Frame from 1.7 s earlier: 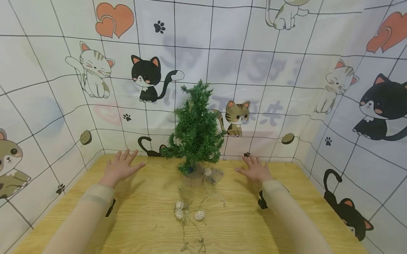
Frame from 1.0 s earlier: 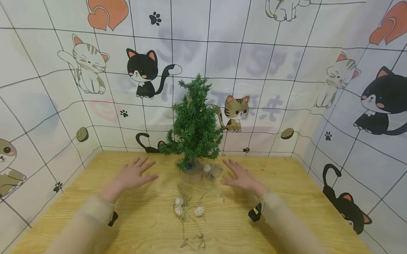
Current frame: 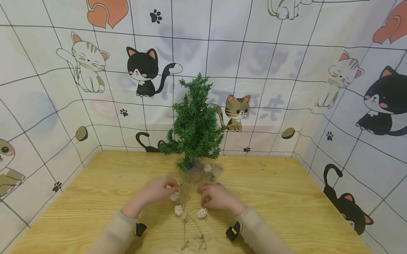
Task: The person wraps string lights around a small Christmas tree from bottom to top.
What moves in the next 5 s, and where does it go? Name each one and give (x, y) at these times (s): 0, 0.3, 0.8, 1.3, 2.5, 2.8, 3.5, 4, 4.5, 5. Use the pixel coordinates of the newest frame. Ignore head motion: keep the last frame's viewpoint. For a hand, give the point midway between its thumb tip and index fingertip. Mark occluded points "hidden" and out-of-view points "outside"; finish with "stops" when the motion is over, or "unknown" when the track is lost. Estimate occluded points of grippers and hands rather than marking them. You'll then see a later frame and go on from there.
string lights with white woven balls: (190, 205) (190, 201) (185, 194) (184, 194) (202, 193) (181, 186) (181, 210) (168, 203) (174, 211) (160, 203)
left hand: (181, 190) (160, 172) (121, 179) unknown
right hand: (205, 207) (216, 200) (229, 189) (227, 187) (224, 184) (223, 181) (211, 196) (190, 223) (185, 211) (171, 195)

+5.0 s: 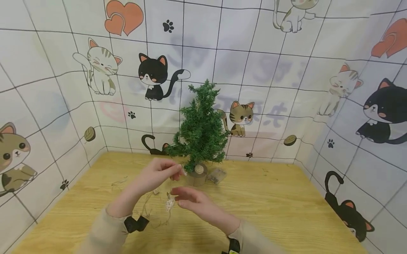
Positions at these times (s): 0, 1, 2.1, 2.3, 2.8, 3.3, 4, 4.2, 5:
string lights with white woven balls: (169, 201) (161, 179) (204, 177) (207, 172) (212, 161) (217, 156) (211, 113) (212, 96) (208, 71)
left hand: (184, 172) (162, 133) (157, 154) (160, 157) (165, 166) (210, 148) (173, 99) (171, 93) (168, 91)
right hand: (178, 194) (162, 174) (216, 183) (222, 171) (225, 157) (220, 138) (245, 126) (256, 106) (242, 65)

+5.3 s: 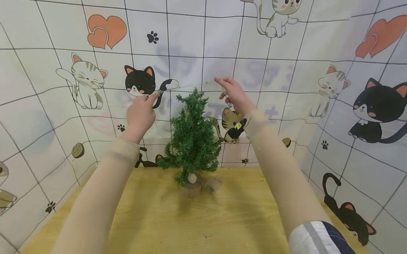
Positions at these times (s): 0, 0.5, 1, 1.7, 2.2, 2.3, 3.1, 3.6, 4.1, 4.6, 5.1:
string lights with white woven balls: (194, 86) (196, 124) (195, 126) (196, 129) (218, 139) (219, 140) (231, 147) (236, 176) (221, 187) (210, 187) (214, 177)
left hand: (156, 100) (165, 126) (165, 117) (160, 128) (170, 146) (170, 147) (169, 157) (221, 196) (219, 220) (196, 220) (196, 196)
right hand: (222, 83) (231, 106) (237, 113) (235, 120) (249, 133) (252, 134) (259, 150) (235, 168) (222, 178) (214, 175) (218, 159)

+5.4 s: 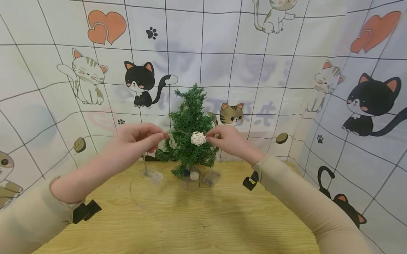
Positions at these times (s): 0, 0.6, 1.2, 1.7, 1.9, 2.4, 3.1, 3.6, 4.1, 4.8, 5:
string lights with white woven balls: (196, 140) (172, 135) (159, 139) (155, 145) (155, 147) (158, 152) (156, 148) (155, 148) (158, 155) (175, 131) (175, 124)
left hand: (168, 140) (141, 123) (126, 130) (124, 140) (126, 141) (134, 142) (132, 135) (127, 137) (134, 144) (140, 136) (143, 123)
right hand: (207, 139) (188, 138) (191, 141) (191, 141) (181, 151) (130, 189) (118, 189) (125, 194) (162, 184) (194, 109) (194, 94)

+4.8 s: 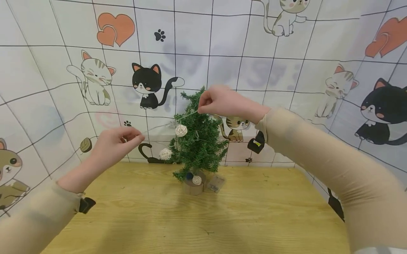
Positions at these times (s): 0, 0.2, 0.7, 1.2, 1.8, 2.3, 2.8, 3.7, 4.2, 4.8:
string lights with white woven balls: (181, 134) (181, 127) (182, 121) (184, 123) (187, 122) (188, 123) (189, 123) (194, 125) (195, 127) (195, 135)
left hand: (145, 139) (149, 126) (154, 100) (160, 106) (169, 114) (170, 116) (172, 118) (172, 114) (175, 120) (180, 129)
right hand: (201, 112) (200, 97) (207, 78) (210, 76) (211, 66) (210, 67) (210, 65) (208, 77) (212, 82) (222, 97)

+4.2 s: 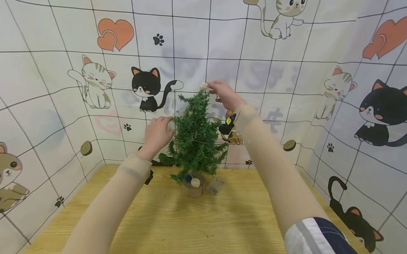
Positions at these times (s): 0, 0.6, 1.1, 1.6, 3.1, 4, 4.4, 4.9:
string lights with white woven balls: (194, 129) (194, 137) (197, 138) (196, 138) (198, 145) (194, 137) stops
left hand: (174, 123) (179, 131) (175, 128) (176, 133) (197, 146) (196, 106) (196, 97) (188, 97)
right hand: (210, 85) (221, 100) (241, 110) (244, 126) (200, 137) (189, 97) (192, 85) (196, 89)

